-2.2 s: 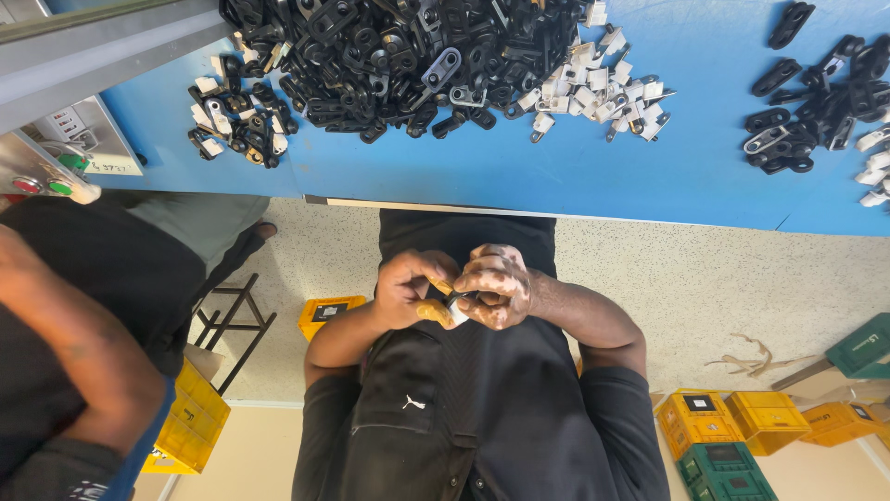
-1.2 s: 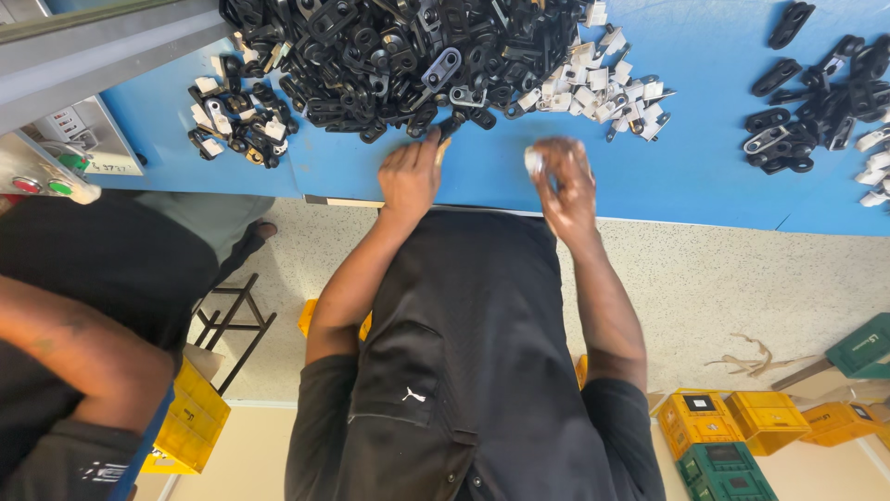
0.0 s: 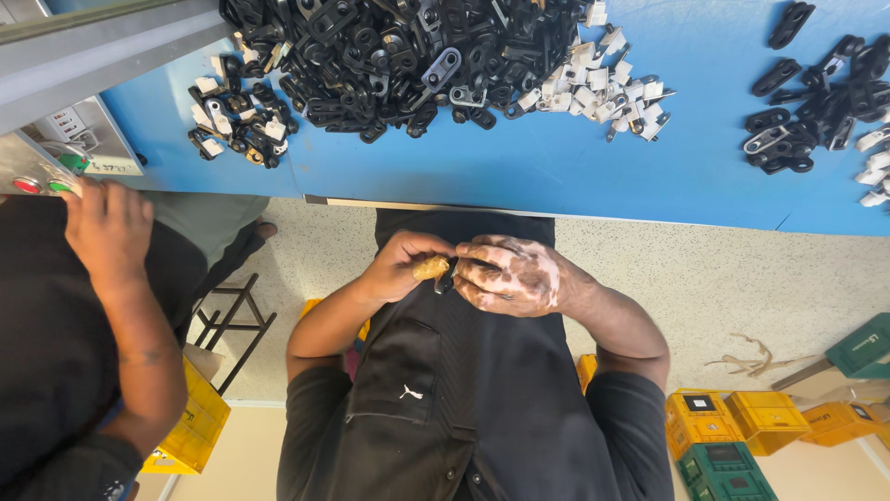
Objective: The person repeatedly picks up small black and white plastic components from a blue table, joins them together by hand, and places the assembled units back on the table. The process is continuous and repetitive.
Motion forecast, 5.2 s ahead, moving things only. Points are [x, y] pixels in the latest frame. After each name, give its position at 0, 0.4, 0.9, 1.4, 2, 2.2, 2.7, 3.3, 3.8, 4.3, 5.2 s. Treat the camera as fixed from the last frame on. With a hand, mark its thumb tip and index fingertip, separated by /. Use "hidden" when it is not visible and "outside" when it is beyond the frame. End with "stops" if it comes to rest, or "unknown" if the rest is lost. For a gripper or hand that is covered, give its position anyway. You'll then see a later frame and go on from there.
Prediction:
black plastic link: [446, 274] [455, 279] [460, 293] [467, 288] [440, 280] [445, 288] [421, 239] hidden hidden hidden hidden
white plastic clip: [470, 267] [463, 285] [473, 300] [463, 296] [450, 292] [445, 307] [428, 250] hidden hidden hidden hidden
black plastic link: hidden hidden hidden hidden hidden hidden hidden hidden [452, 185] [468, 256] [457, 261]
white plastic clip: hidden hidden hidden hidden hidden hidden hidden hidden [516, 217] [484, 259] [461, 278]
left hand: [443, 265]/[457, 251] [450, 284]/[451, 280] [459, 306]/[454, 275] [455, 298]/[452, 279] [438, 285]/[423, 267] [440, 307]/[426, 268] [412, 248]/[400, 227] [416, 149]/[420, 131] [436, 195]/[436, 181] [455, 266]/[468, 241] [443, 277]/[443, 253]
right hand: [468, 287]/[461, 283] [464, 285]/[476, 273] [475, 299]/[478, 290] [468, 304]/[482, 296] [447, 290]/[467, 294] [436, 299]/[454, 294] [433, 258]/[431, 246] [529, 128]/[533, 103] [507, 225]/[516, 211] [479, 260]/[488, 250] [460, 279]/[476, 274]

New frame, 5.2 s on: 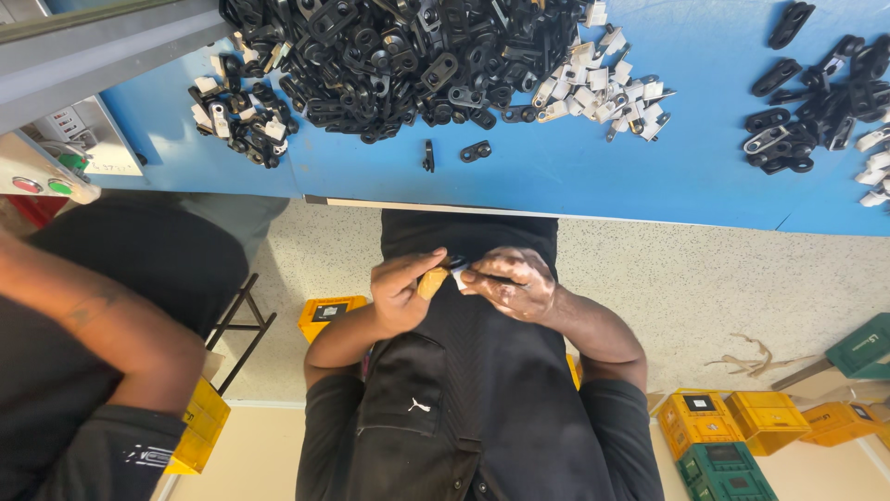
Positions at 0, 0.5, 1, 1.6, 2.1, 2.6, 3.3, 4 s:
black plastic link: [458, 263] [463, 289] [481, 284] [470, 270] [461, 267] [329, 179] hidden hidden
white plastic clip: [462, 280] [474, 292] [477, 291] [480, 290] [474, 279] [339, 189] hidden hidden
black plastic link: [428, 156] [428, 156] [428, 156] [428, 156] [428, 156] [428, 156] [432, 148] [438, 185]
left hand: [444, 278]/[444, 255] [450, 310]/[446, 276] [462, 313]/[453, 271] [465, 282]/[447, 252] [452, 272]/[440, 261] [329, 194]/[314, 185] [428, 172]/[434, 149] [427, 183]/[431, 168]
right hand: [461, 281]/[477, 276] [468, 301]/[480, 285] [483, 295]/[495, 287] [463, 281]/[478, 270] [457, 284]/[480, 266] [407, 231]/[404, 210] [602, 120]/[641, 80] [513, 183]/[505, 163]

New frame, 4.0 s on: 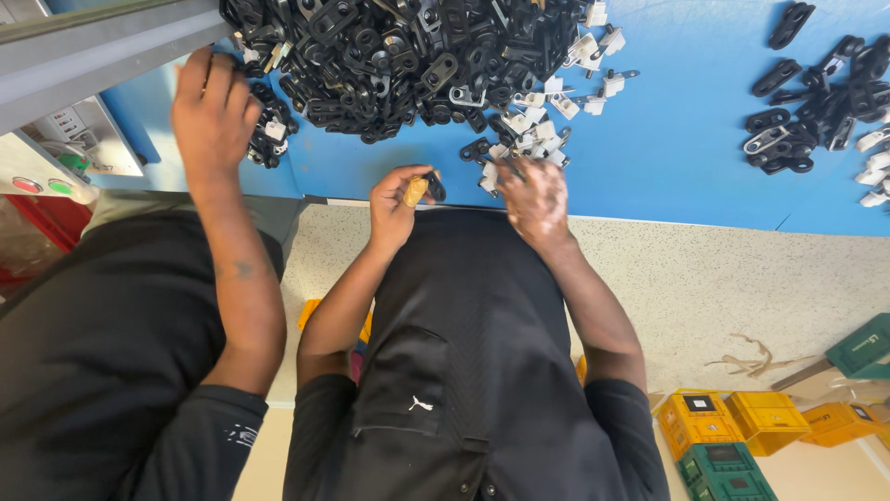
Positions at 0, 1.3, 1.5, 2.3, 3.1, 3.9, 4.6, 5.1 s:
black plastic link: [434, 186] [453, 276] [450, 284] [453, 293] [432, 292] [336, 184] [295, 151] [295, 151]
white plastic clip: hidden hidden [462, 284] [468, 302] [445, 306] [350, 189] [297, 162] [297, 162]
black plastic link: [474, 149] [474, 149] [474, 149] [474, 149] [474, 149] [474, 149] [466, 145] [463, 260]
white plastic clip: hidden [488, 186] [488, 186] [488, 186] [488, 186] [489, 185] [499, 252] [481, 261]
left hand: [423, 184]/[428, 169] [452, 272]/[458, 252] [450, 282]/[448, 280] [444, 314]/[435, 288] [423, 296]/[408, 287] [337, 194]/[328, 194] [451, 177]/[459, 156] [454, 253]/[469, 240]
right hand: [510, 183]/[502, 164] [467, 282]/[475, 280] [462, 286]/[468, 273] [460, 311]/[466, 298] [439, 291]/[446, 296] [483, 213]/[488, 195] [497, 264]/[492, 237] [473, 272]/[489, 256]

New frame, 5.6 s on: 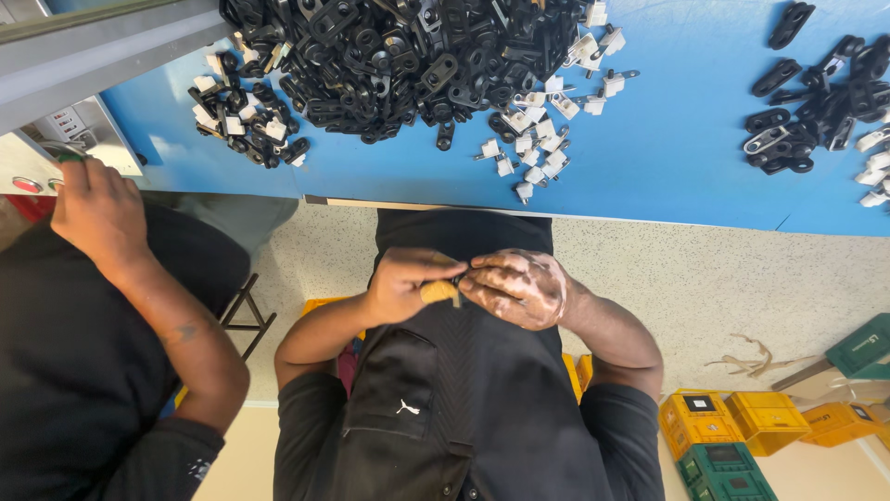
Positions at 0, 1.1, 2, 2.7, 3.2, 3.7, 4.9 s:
black plastic link: [458, 285] [461, 306] [437, 310] [415, 264] hidden hidden hidden
white plastic clip: hidden [477, 319] [446, 325] [422, 277] hidden hidden hidden
black plastic link: [445, 135] [445, 135] [445, 135] [445, 135] [445, 135] [428, 213] [456, 279]
white plastic clip: [489, 149] [489, 149] [489, 149] [489, 149] [483, 213] [477, 281] [464, 286]
left hand: [453, 296]/[459, 270] [448, 320]/[430, 298] [432, 336]/[423, 303] [422, 269]/[413, 255] [417, 175]/[425, 159] [415, 206]/[428, 193] [458, 285]/[454, 273]
right hand: [474, 289]/[472, 284] [461, 333]/[482, 311] [440, 324]/[455, 322] [439, 286]/[438, 263] [485, 168]/[477, 156] [472, 298]/[485, 280] [464, 285]/[472, 274]

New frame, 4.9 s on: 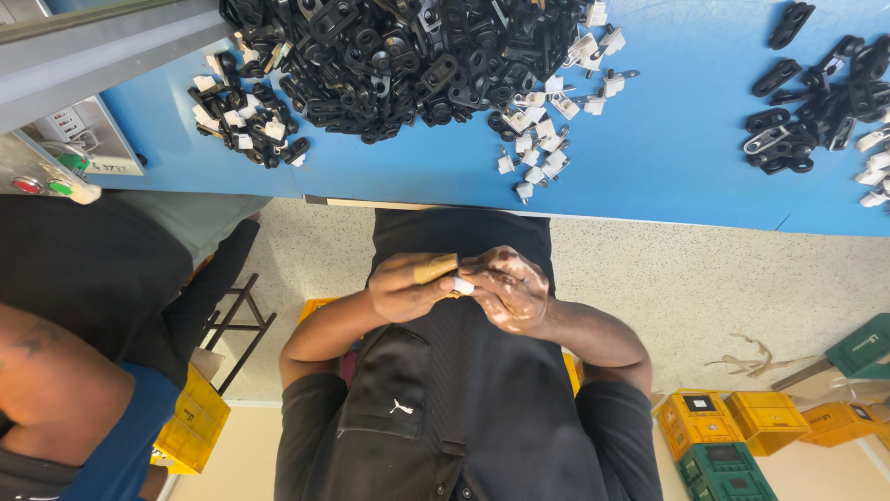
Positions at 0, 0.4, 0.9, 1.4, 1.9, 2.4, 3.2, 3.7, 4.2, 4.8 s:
black plastic link: [455, 280] [461, 282] [458, 287] [436, 284] [441, 297] [422, 267] hidden hidden hidden hidden
white plastic clip: [463, 287] [473, 290] [479, 293] [455, 307] [451, 314] [432, 279] hidden hidden hidden hidden
black plastic link: hidden hidden hidden hidden hidden hidden [389, 140] [434, 222] [447, 251] [447, 288]
white plastic clip: [505, 164] [505, 164] [505, 164] [505, 164] [505, 164] [505, 164] [476, 275] [483, 269] [498, 280] [480, 294]
left hand: [457, 286]/[453, 274] [461, 299]/[451, 245] [444, 302]/[433, 278] [439, 305]/[420, 273] [437, 311]/[407, 306] [418, 285]/[410, 258] [395, 152]/[386, 135] [421, 222]/[431, 204] [431, 255]/[444, 235] [441, 279]/[452, 272]
right hand: [463, 286]/[471, 274] [466, 301]/[475, 271] [462, 315]/[477, 290] [451, 304]/[471, 276] [440, 324]/[455, 307] [447, 305]/[443, 264] [488, 290]/[470, 268] [507, 294]/[488, 267] [505, 286]/[490, 268] [468, 297]/[454, 292]

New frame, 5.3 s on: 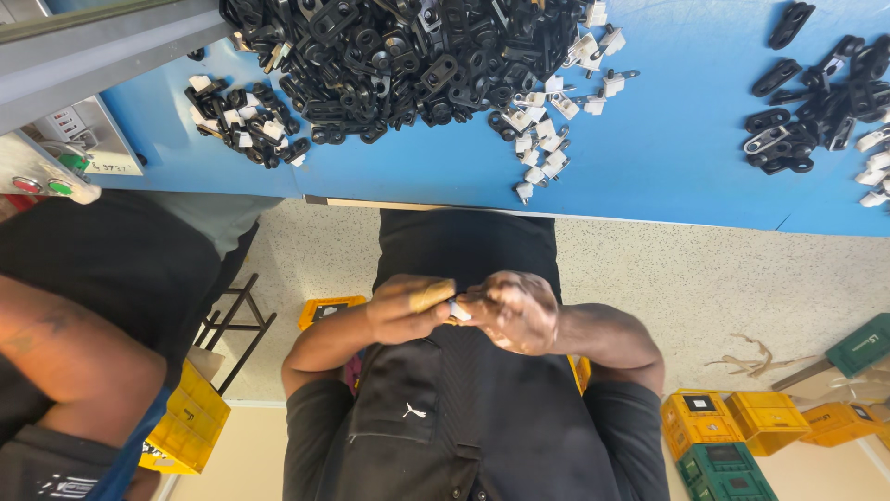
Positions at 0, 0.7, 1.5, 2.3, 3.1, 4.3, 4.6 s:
black plastic link: [453, 305] [451, 285] [444, 311] hidden [432, 314] [394, 178] [343, 168]
white plastic clip: [460, 312] [462, 297] hidden [449, 336] [439, 331] [401, 178] [348, 157]
left hand: [451, 311]/[447, 304] [449, 303]/[431, 265] [431, 335]/[408, 312] [436, 333]/[416, 305] [416, 326]/[425, 289] [382, 181]/[384, 162] [336, 172]/[331, 153]
right hand: [460, 300]/[476, 297] [460, 297]/[465, 276] [440, 335]/[447, 322] [443, 323]/[440, 308] [421, 337]/[454, 325] [522, 170]/[519, 162] [481, 285]/[468, 264]

